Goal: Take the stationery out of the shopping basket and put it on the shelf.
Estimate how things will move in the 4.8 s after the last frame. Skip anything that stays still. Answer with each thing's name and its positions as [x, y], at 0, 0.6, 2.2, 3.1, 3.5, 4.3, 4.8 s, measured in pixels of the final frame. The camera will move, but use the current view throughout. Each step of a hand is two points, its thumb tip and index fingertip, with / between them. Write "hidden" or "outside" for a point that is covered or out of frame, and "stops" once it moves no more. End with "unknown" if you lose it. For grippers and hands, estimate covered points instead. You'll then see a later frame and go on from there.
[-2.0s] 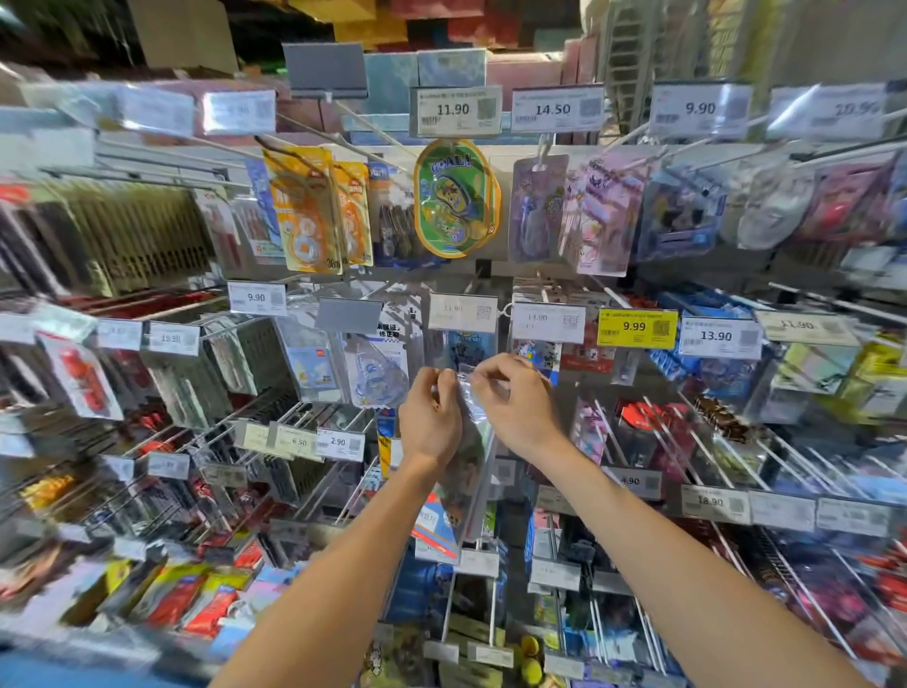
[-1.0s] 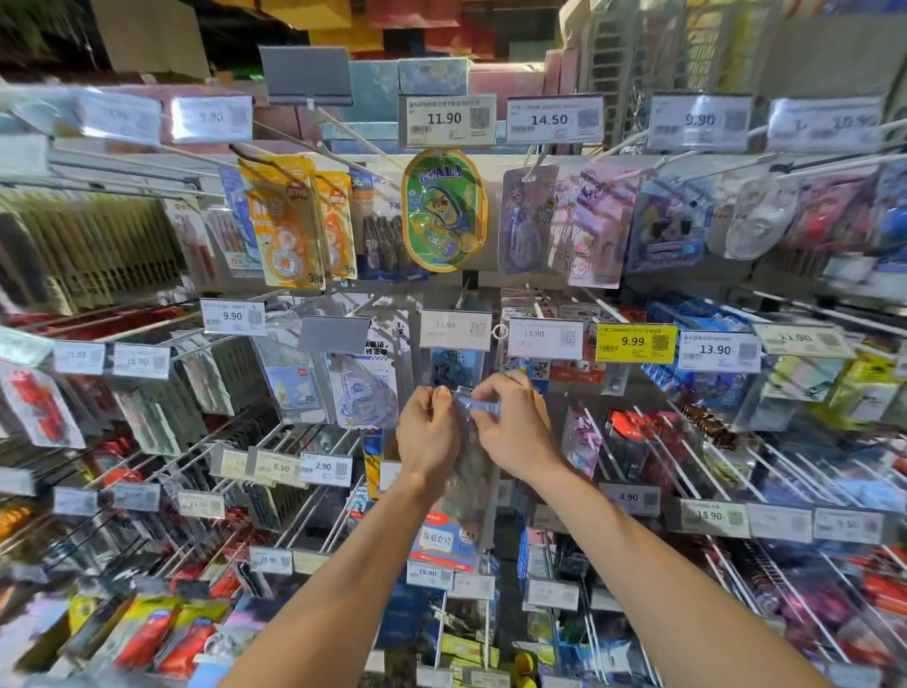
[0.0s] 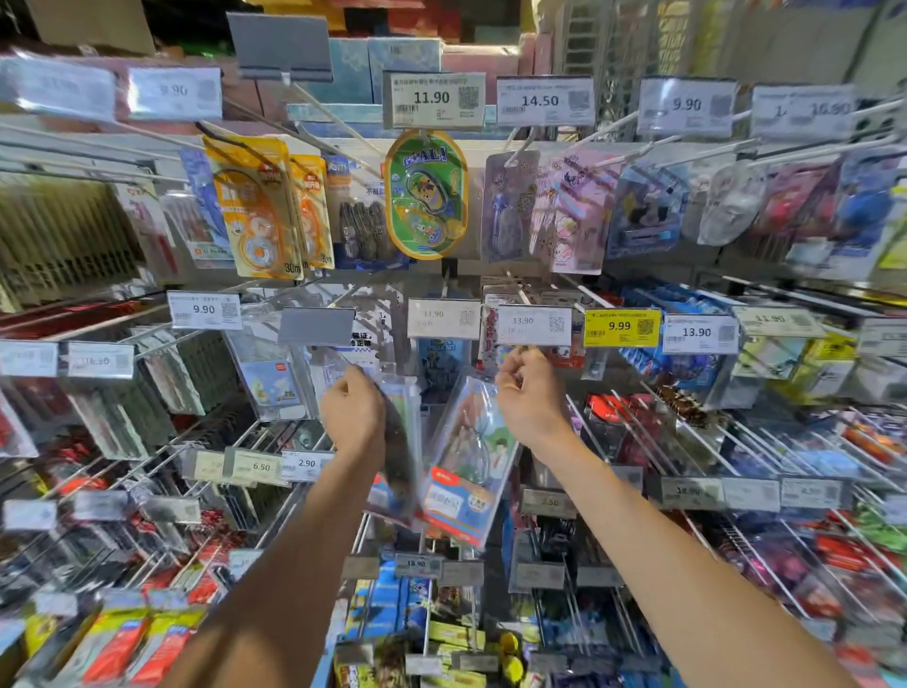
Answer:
clear stationery blister pack with red and blue label: [472, 461] [458, 407] [458, 348] [462, 331] [446, 361] stops
clear stationery blister pack with red and blue label: [394, 451] [412, 457] [431, 417] [430, 420] [438, 455] [481, 465] [493, 464]
hinged 11.90 price tag: [444, 319] [444, 319] [443, 291] [445, 288] [444, 319] stops
left hand: [353, 378]/[368, 401] [442, 369]/[450, 378] [429, 326]/[425, 367] [435, 329]/[433, 347] [438, 349]/[441, 388] [485, 395]/[480, 415] [463, 400]/[474, 407]
right hand: [508, 382]/[502, 380] [476, 357]/[471, 340] [488, 289]/[479, 299] [485, 289]/[500, 323] [467, 374]/[484, 401] [521, 387]/[505, 387] [517, 389]/[508, 386]

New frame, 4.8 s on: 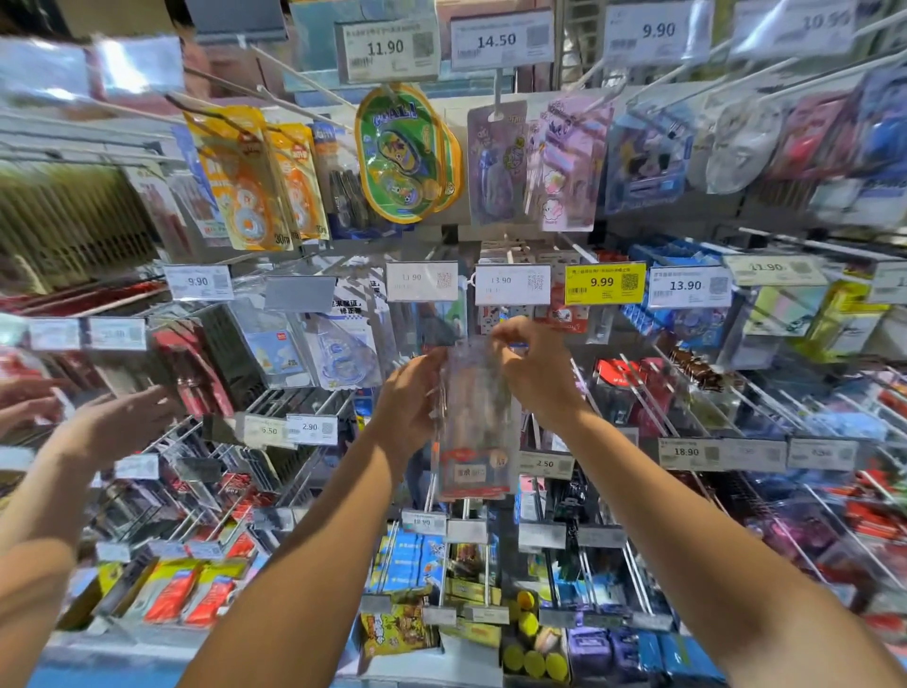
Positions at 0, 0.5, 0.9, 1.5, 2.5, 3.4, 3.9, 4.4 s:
clear stationery blister pack with red and blue label: [476, 420] [479, 416] [472, 421] [467, 421] [418, 352] [432, 346] [440, 332] [435, 335]
hinged 11.90 price tag: [422, 281] [422, 281] [422, 281] [422, 281] [418, 242] [420, 245] [426, 243] [432, 280]
left hand: [447, 359]/[458, 366] [452, 330]/[470, 347] [461, 347]/[467, 356] [457, 347]/[468, 357] [410, 283]/[420, 301] [418, 279]/[424, 288] [428, 272]/[429, 289] [440, 359]/[434, 365]
right hand: [499, 346]/[489, 344] [485, 332]/[481, 331] [477, 339]/[476, 339] [468, 344]/[467, 341] [449, 271]/[432, 226] [455, 291]/[436, 234] [461, 296]/[438, 227] [473, 361]/[459, 361]

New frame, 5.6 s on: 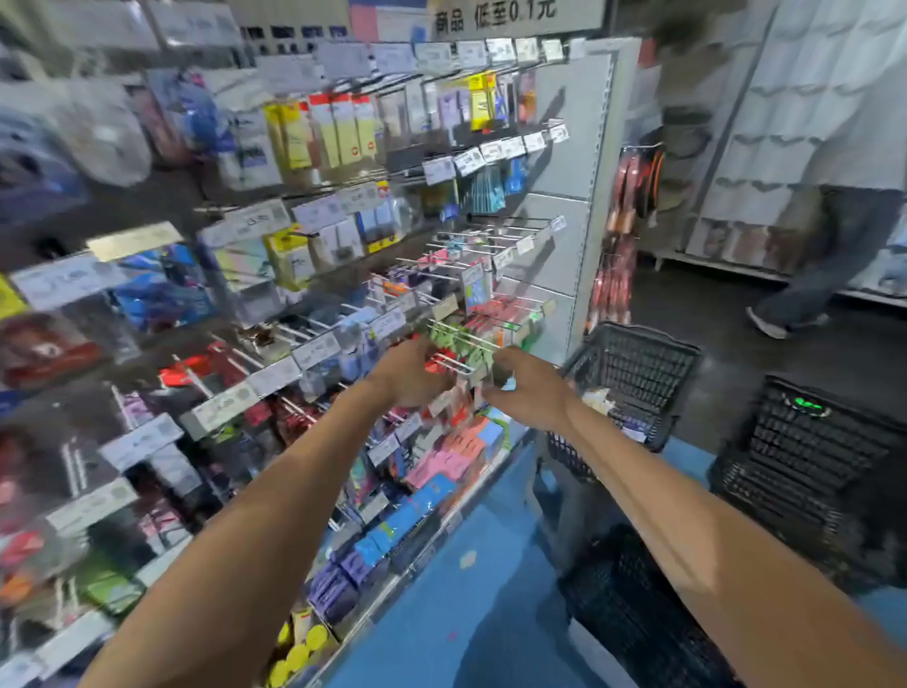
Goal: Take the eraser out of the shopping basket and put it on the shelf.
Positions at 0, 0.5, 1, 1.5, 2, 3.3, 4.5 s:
pack of yellow erasers: [598, 401] [598, 401] [598, 401] [598, 401] [623, 405] [643, 409] [622, 341]
pack of yellow erasers: hidden hidden hidden hidden [615, 401] [634, 404] [599, 342]
left hand: [463, 379]/[438, 369] [640, 359]/[630, 350] [620, 348]/[624, 349] [615, 394]/[615, 393] [618, 408]/[614, 408] [633, 404]/[625, 404] [600, 336]/[603, 339]
right hand: [485, 393]/[494, 366] [675, 377]/[695, 357] [643, 355]/[664, 359] [616, 390]/[628, 400] [611, 409]/[618, 417] [635, 408]/[634, 419] [624, 337]/[620, 340]

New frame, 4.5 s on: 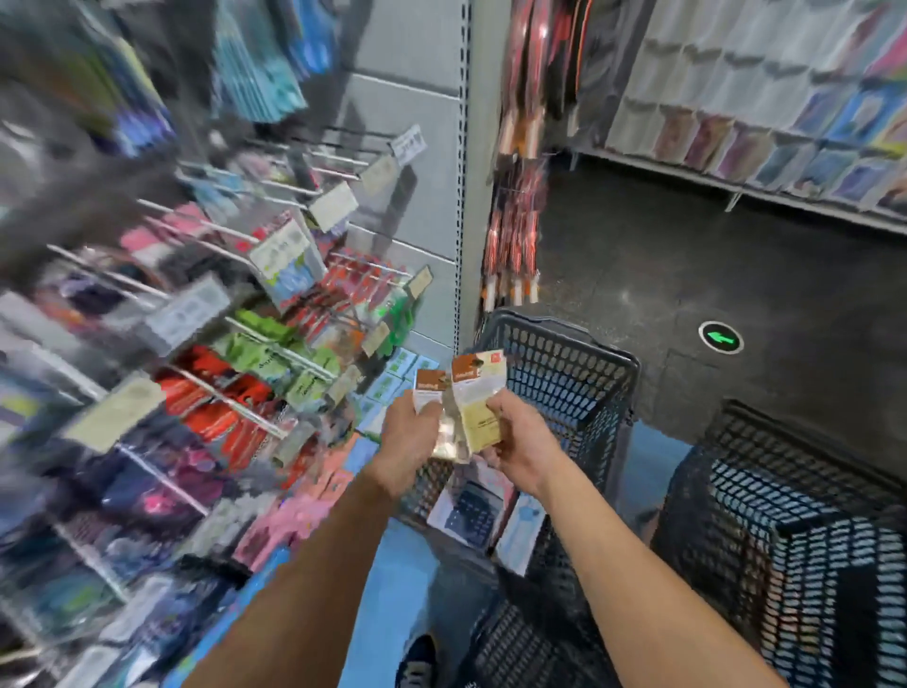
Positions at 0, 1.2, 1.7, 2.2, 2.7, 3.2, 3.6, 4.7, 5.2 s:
pack of yellow erasers: [480, 401] hidden hidden outside outside outside outside outside outside
pack of yellow erasers: [437, 414] hidden hidden outside outside outside outside outside outside

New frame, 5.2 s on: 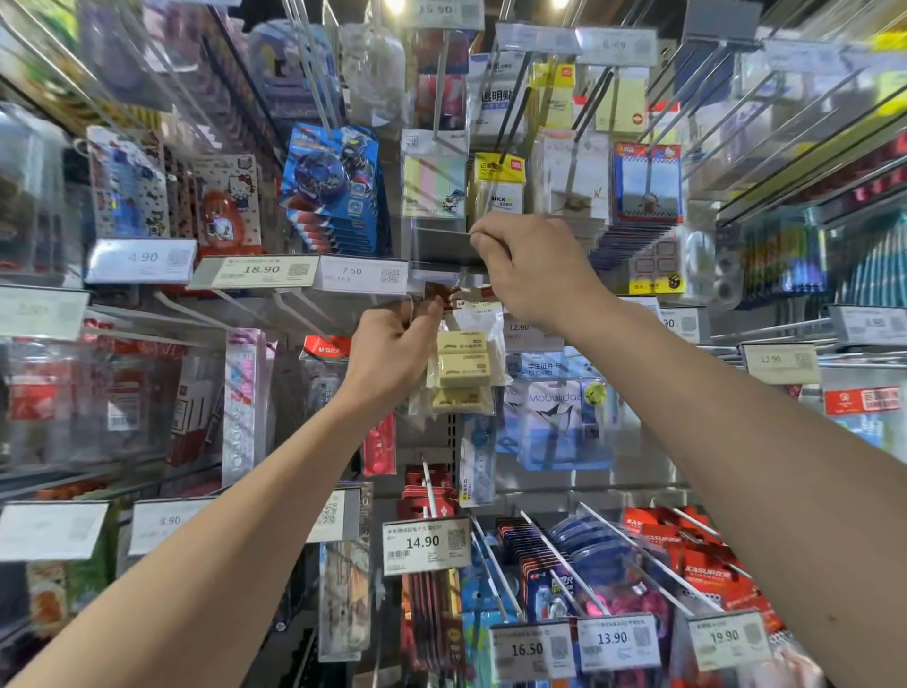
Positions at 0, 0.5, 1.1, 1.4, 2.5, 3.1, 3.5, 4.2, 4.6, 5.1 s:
pack of yellow erasers: [465, 348] [452, 365] [454, 373] [454, 373] [454, 373] [454, 373] [454, 373] [454, 373] hidden hidden
pack of yellow erasers: [458, 372] [442, 386] [427, 400] [421, 413] [449, 381] [400, 431] [420, 425] [441, 391] [448, 370] [450, 366]
hinged 4.50 price tag: [446, 245] [447, 253] [446, 254] [446, 256] [444, 257] [440, 259] [442, 262] [449, 266] [446, 258] [459, 245]
left hand: [433, 300]/[422, 346] [429, 324]/[424, 358] [381, 357]/[384, 390] [386, 343]/[382, 391] [425, 309]/[418, 339] [398, 377]/[408, 389] [421, 374]/[420, 354] [441, 319]/[428, 315] [442, 298]/[439, 293] [439, 288]/[431, 287]
right hand: [479, 229]/[473, 256] [477, 237]/[474, 263] [476, 238]/[475, 266] [480, 243]/[477, 270] [475, 243]/[472, 271] [472, 247]/[465, 271] [484, 255]/[471, 273] [474, 271]/[490, 273] [466, 304]/[460, 290] [491, 288]/[476, 278]

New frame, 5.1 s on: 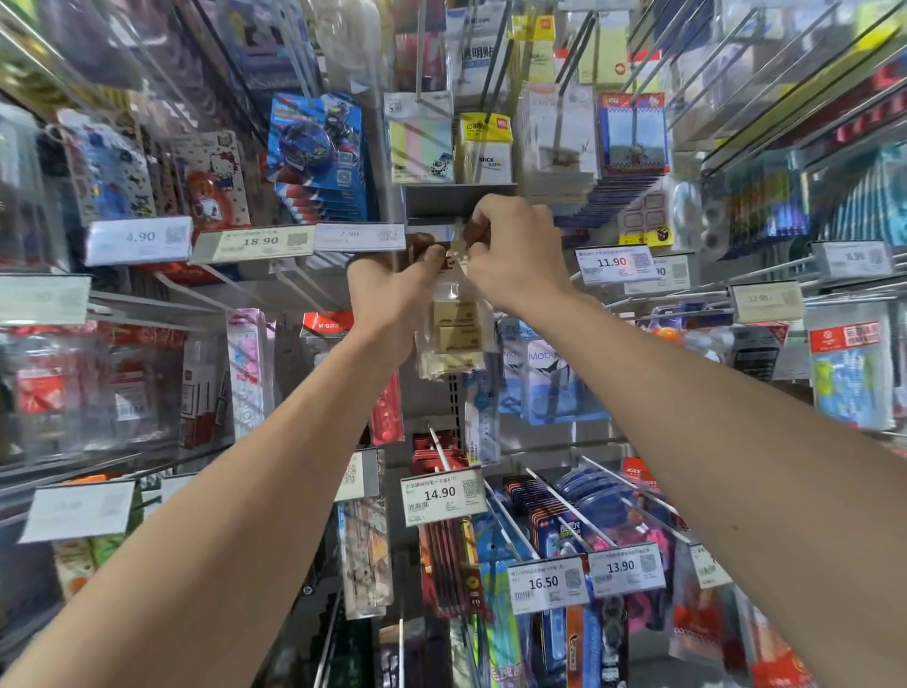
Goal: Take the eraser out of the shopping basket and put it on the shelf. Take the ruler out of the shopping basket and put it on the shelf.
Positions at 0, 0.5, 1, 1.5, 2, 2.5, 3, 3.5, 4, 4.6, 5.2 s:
hinged 4.50 price tag: [453, 203] [459, 220] [458, 222] [444, 212] [449, 236] [445, 235] [445, 235] hidden hidden hidden hidden
left hand: [437, 249]/[429, 248] [446, 267]/[440, 273] [448, 325]/[427, 304] [445, 316]/[418, 318] [455, 329]/[423, 347] [538, 393]/[544, 386] [750, 387]/[749, 386] outside unknown
right hand: [488, 244]/[472, 236] [492, 275]/[484, 272] [485, 259]/[487, 265] [494, 209]/[462, 198] [504, 243]/[475, 239] [546, 373]/[544, 365] [836, 402]/[826, 409] unknown

